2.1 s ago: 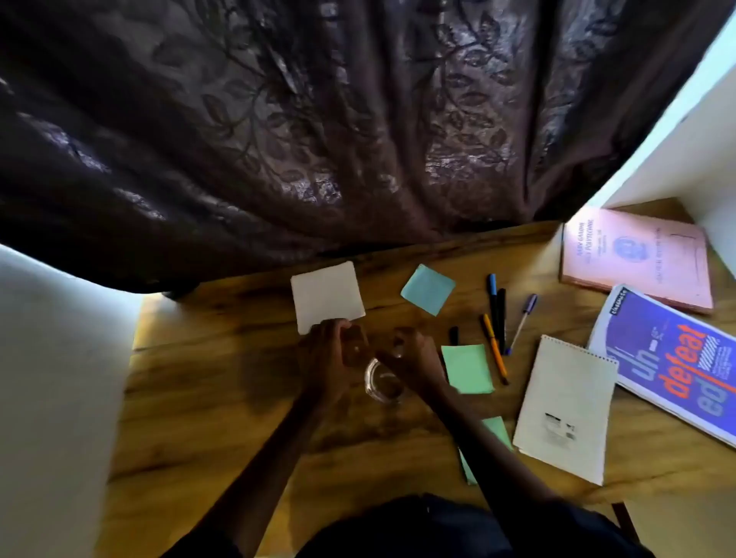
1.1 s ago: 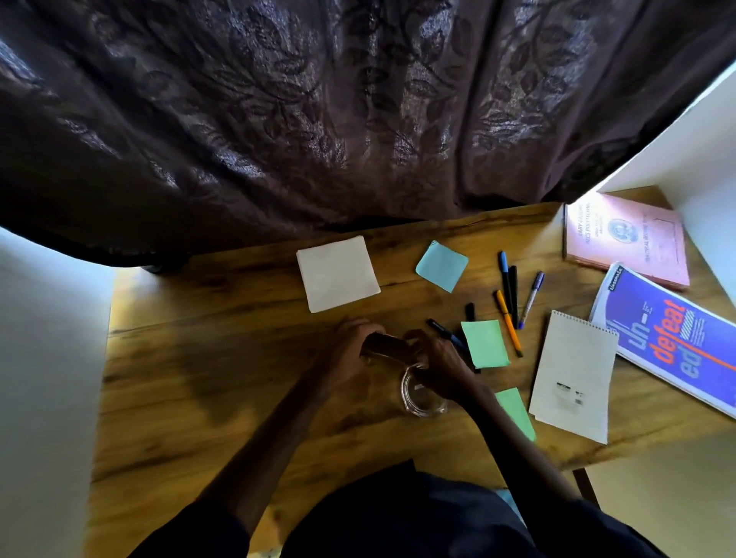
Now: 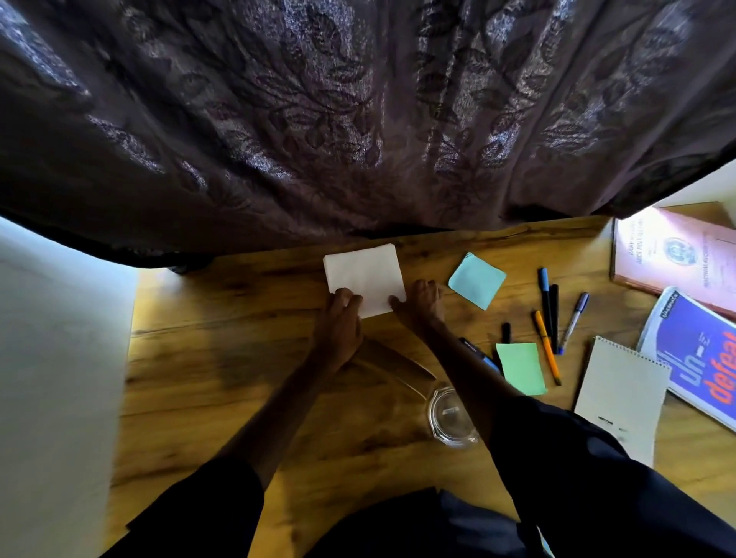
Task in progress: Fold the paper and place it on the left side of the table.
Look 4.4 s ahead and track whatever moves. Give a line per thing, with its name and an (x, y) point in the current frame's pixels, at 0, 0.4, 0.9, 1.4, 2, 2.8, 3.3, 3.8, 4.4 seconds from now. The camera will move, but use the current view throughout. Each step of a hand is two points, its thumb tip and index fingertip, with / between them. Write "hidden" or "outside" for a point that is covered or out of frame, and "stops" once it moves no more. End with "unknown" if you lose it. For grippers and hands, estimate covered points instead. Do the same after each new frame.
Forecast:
white paper napkins: (365, 278) (365, 279) (366, 278) (414, 284) (466, 310) (449, 328) (445, 320) (446, 313) (444, 343)
left hand: (359, 321)/(358, 301) (360, 321)/(360, 298) (367, 322)/(361, 295) (414, 300)/(373, 256) (432, 331)/(423, 315) (463, 356)/(447, 341) (458, 354)/(463, 345) (462, 364)/(461, 344) (431, 330)/(446, 334)
right hand: (388, 295)/(413, 287) (390, 299)/(406, 290) (399, 292)/(404, 291) (448, 282)/(449, 274) (542, 294)/(532, 292) (461, 354)/(468, 343) (455, 361)/(457, 349) (460, 365)/(461, 351) (450, 347)/(452, 342)

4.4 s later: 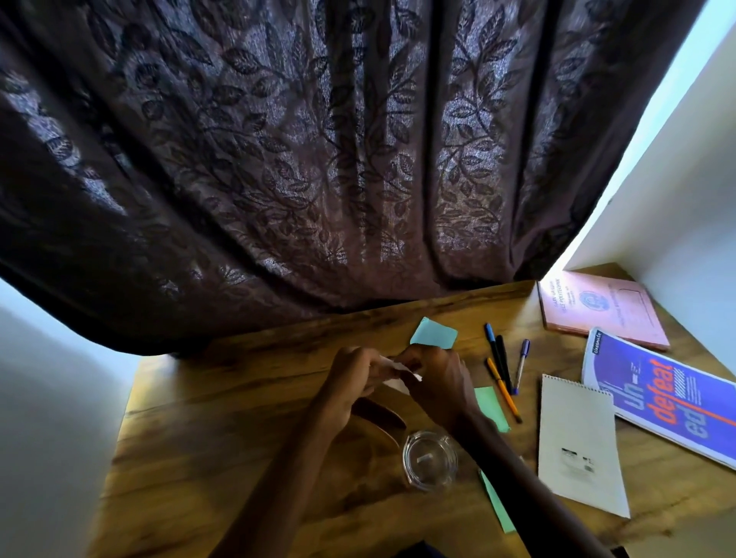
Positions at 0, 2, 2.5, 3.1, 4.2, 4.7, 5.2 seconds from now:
white paper napkins: (399, 379) (361, 376) (371, 385) (367, 393) (369, 397) (372, 383) (354, 388)
brown wooden napkin holder: (378, 419) (350, 405) (366, 404) (366, 409) (364, 417) (364, 410) (366, 394)
left hand: (377, 354)/(389, 356) (362, 412)/(331, 363) (369, 394)/(365, 369) (353, 390)/(355, 382) (337, 401)/(342, 394) unknown
right hand: (398, 372)/(398, 366) (385, 377)/(384, 373) (383, 373)/(384, 373) (383, 388)/(383, 384) (381, 415)/(385, 383) (361, 393)/(384, 380) (374, 401)/(372, 400)

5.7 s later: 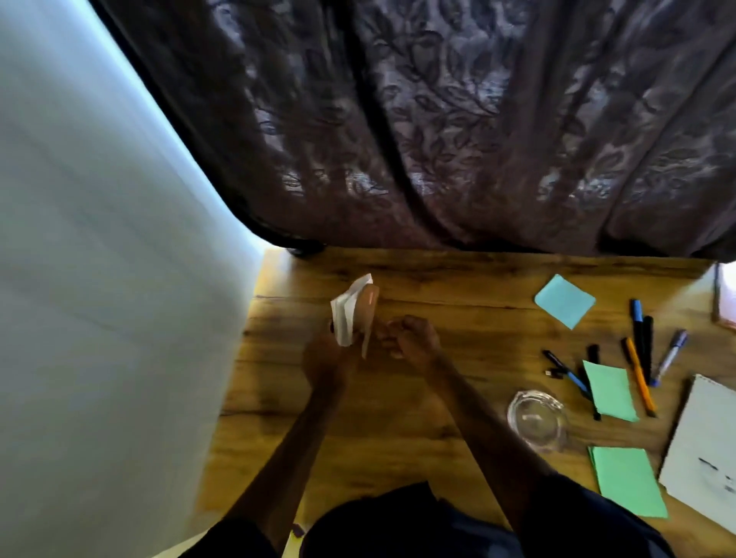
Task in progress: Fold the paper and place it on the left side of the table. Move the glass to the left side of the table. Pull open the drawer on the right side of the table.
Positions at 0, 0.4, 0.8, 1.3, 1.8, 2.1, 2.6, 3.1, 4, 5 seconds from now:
white paper napkins: (347, 311) (265, 293) (260, 295) (261, 313) (261, 313) (261, 313) (261, 313) (261, 313) (261, 313) hidden
brown wooden napkin holder: (367, 314) (282, 295) (277, 298) (280, 305) (280, 305) (280, 305) (280, 305) (280, 305) (280, 305) hidden
clear glass ashtray: (537, 420) (537, 420) (537, 420) (537, 420) (530, 415) (536, 419) (533, 416) (522, 388) (522, 414) (524, 415)
left hand: (365, 325)/(341, 329) (281, 307)/(257, 312) (277, 307)/(248, 312) (356, 330)/(329, 301) (484, 400)/(485, 379) (526, 423)/(514, 397) (514, 424)/(501, 401) (506, 383)/(496, 397) (493, 415)/(492, 415) outside
right hand: (388, 322)/(381, 330) (341, 325)/(337, 331) (350, 325)/(344, 328) (406, 331)/(402, 335) (517, 421)/(526, 399) (548, 428)/(573, 417) (559, 407)/(566, 404) (549, 386)/(541, 393) (550, 416)/(546, 420) outside

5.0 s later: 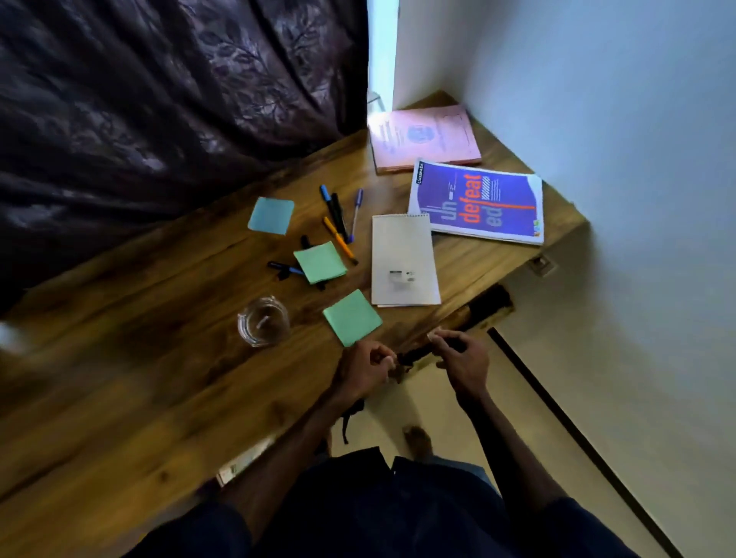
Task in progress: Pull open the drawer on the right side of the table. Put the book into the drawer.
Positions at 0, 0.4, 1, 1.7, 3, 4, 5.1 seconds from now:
wooden desk drawer: (471, 304) (471, 304) (476, 300) (475, 303) (484, 328) (526, 375) (533, 367)
left hand: (389, 358)/(393, 359) (406, 358)/(422, 362) (404, 338)/(418, 328) (413, 360)/(430, 348) (502, 382)/(493, 393) (591, 519)/(586, 536) (267, 397)/(276, 388)
right hand: (434, 338)/(435, 337) (456, 338)/(450, 345) (476, 296)/(459, 302) (490, 312)/(464, 322) (504, 366)/(517, 377) (593, 474)/(594, 474) (342, 386)/(339, 391)

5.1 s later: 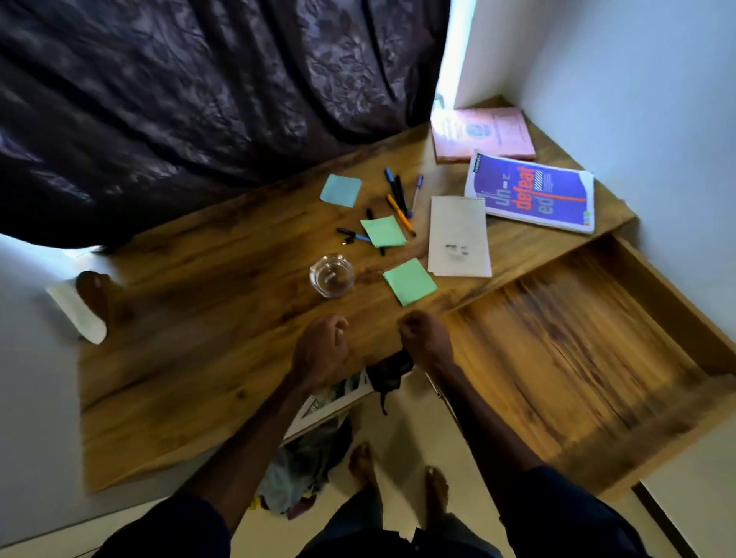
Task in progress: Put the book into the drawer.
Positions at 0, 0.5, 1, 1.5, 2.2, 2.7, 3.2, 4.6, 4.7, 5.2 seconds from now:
small black clip: (347, 240) (347, 240) (343, 243) (379, 257) (479, 353) (453, 342) stops
left hand: (339, 330)/(345, 326) (312, 271)/(312, 264) (307, 271)/(302, 248) (338, 248)/(345, 240) (455, 331)/(457, 336) (443, 328)/(448, 328) (434, 312)/(439, 314) (433, 291)/(432, 293) (432, 291)/(426, 291) (418, 260)/(416, 272)
right hand: (403, 329)/(401, 334) (365, 261)/(368, 261) (347, 233)/(345, 224) (375, 258)/(377, 255) (473, 356)/(473, 353) (457, 344)/(458, 348) (473, 322)/(473, 315) (453, 286)/(460, 273) (457, 285)/(463, 273) (458, 269)/(456, 271)

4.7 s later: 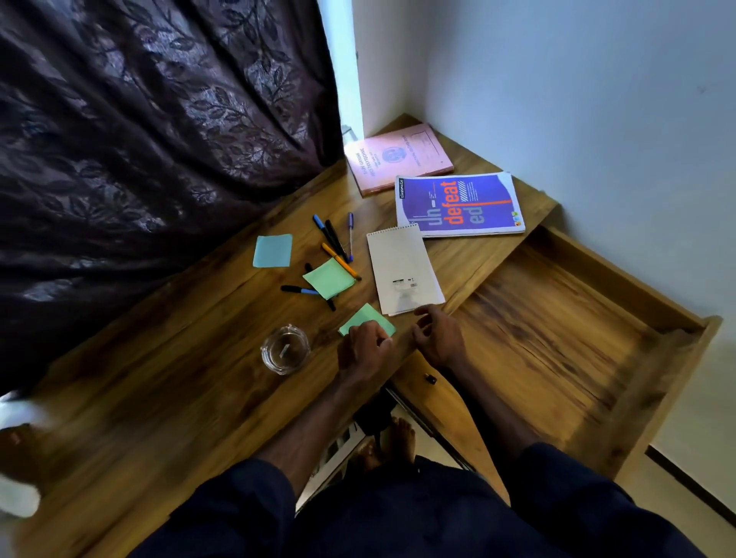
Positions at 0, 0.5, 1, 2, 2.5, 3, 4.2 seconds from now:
clear glass ashtray: (285, 350) (285, 350) (285, 350) (285, 350) (285, 350) (262, 345) (63, 511)
left hand: (391, 340)/(386, 343) (369, 311)/(370, 324) (377, 310)/(373, 313) (341, 324)/(338, 327) (266, 357)/(255, 355) (257, 361)/(256, 366) (58, 544)/(61, 548)
right hand: (414, 327)/(417, 313) (411, 308)/(410, 309) (400, 309)/(397, 304) (344, 330)/(346, 328) (300, 345)/(314, 341) (270, 331)/(277, 335) (100, 466)/(112, 463)

